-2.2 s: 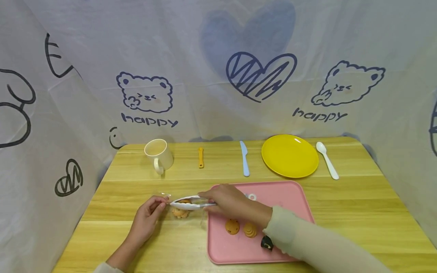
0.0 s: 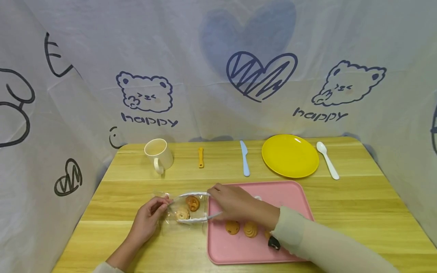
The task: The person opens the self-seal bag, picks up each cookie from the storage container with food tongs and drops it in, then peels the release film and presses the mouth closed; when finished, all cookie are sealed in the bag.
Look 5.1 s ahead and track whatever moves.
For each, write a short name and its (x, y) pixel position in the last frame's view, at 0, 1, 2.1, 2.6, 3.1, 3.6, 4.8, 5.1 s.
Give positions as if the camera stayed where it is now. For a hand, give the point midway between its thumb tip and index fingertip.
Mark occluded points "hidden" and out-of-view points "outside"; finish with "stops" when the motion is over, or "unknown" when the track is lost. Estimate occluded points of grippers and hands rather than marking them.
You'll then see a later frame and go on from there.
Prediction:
white and steel food tongs: (210, 206) (238, 209) (301, 215) (315, 213) (313, 212) (313, 211) (275, 199) (255, 197)
small flower-shaped cookie: hidden hidden (276, 214) (276, 214) (276, 211) (275, 211) (240, 202) (222, 202)
right hand: (207, 201) (230, 205) (287, 211) (303, 210) (300, 209) (299, 208) (266, 195) (248, 194)

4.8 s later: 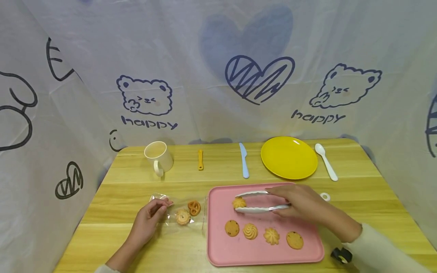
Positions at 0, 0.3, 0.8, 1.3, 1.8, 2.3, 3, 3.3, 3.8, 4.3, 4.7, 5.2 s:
white and steel food tongs: (274, 200) (254, 199) (228, 202) (212, 205) (215, 205) (208, 206) (222, 207) (234, 209) (251, 216) (262, 223) stops
small flower-shaped cookie: (239, 203) (221, 203) (197, 210) (182, 212) (186, 211) (179, 211) stops
right hand: (265, 197) (247, 195) (223, 199) (208, 201) (212, 201) (204, 202) (218, 203) (230, 205) (244, 212) (253, 218) stops

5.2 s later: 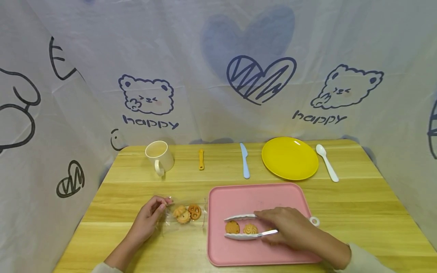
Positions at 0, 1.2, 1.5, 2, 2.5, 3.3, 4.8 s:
white and steel food tongs: (263, 225) (241, 210) (231, 206) (215, 206) (206, 207) (211, 207) (264, 217)
round chocolate chip cookie: (233, 227) (212, 214) (203, 210) (189, 210) (178, 211) stops
right hand: (254, 219) (234, 206) (225, 202) (211, 203) (202, 203) (208, 203) (255, 213)

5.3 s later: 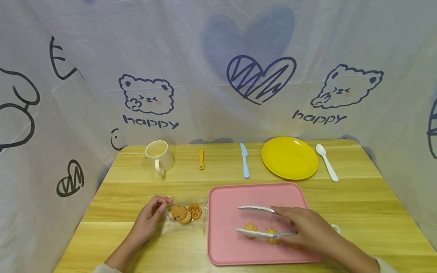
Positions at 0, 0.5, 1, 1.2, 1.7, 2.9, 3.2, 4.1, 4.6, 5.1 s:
white and steel food tongs: (279, 222) (286, 229) (286, 230) (286, 230) (286, 229) (264, 211) (248, 207) (213, 206) (207, 207) (211, 207)
swirl cookie: (251, 231) (251, 231) (251, 231) (251, 230) (250, 229) (228, 213) (215, 210) (184, 210) (176, 212) (177, 212)
right hand: (269, 218) (275, 224) (275, 225) (275, 225) (275, 224) (253, 208) (241, 204) (210, 202) (202, 203) (208, 203)

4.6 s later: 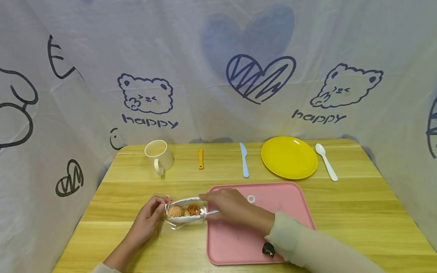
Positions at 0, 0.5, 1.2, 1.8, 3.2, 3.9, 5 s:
white and steel food tongs: (206, 207) (211, 207) (233, 208) (258, 213) (309, 237) (310, 236) (288, 220)
star-shaped ridged cookie: (270, 236) (270, 236) (270, 236) (270, 236) (270, 236) (271, 234) (251, 221)
right hand: (201, 203) (207, 202) (227, 204) (250, 209) (296, 233) (297, 232) (277, 216)

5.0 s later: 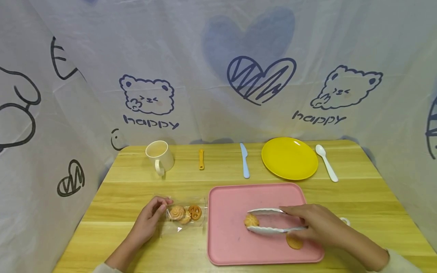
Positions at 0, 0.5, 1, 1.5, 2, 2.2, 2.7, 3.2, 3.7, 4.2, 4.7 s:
white and steel food tongs: (288, 221) (261, 210) (235, 205) (218, 203) (214, 204) (214, 204) (219, 205) (235, 209) (257, 213) (283, 219) (311, 231)
star-shaped ridged cookie: (251, 221) (227, 214) (203, 210) (189, 208) stops
right hand: (277, 217) (252, 205) (229, 202) (215, 199) (211, 200) (212, 200) (216, 202) (229, 204) (249, 209) (273, 215) (299, 225)

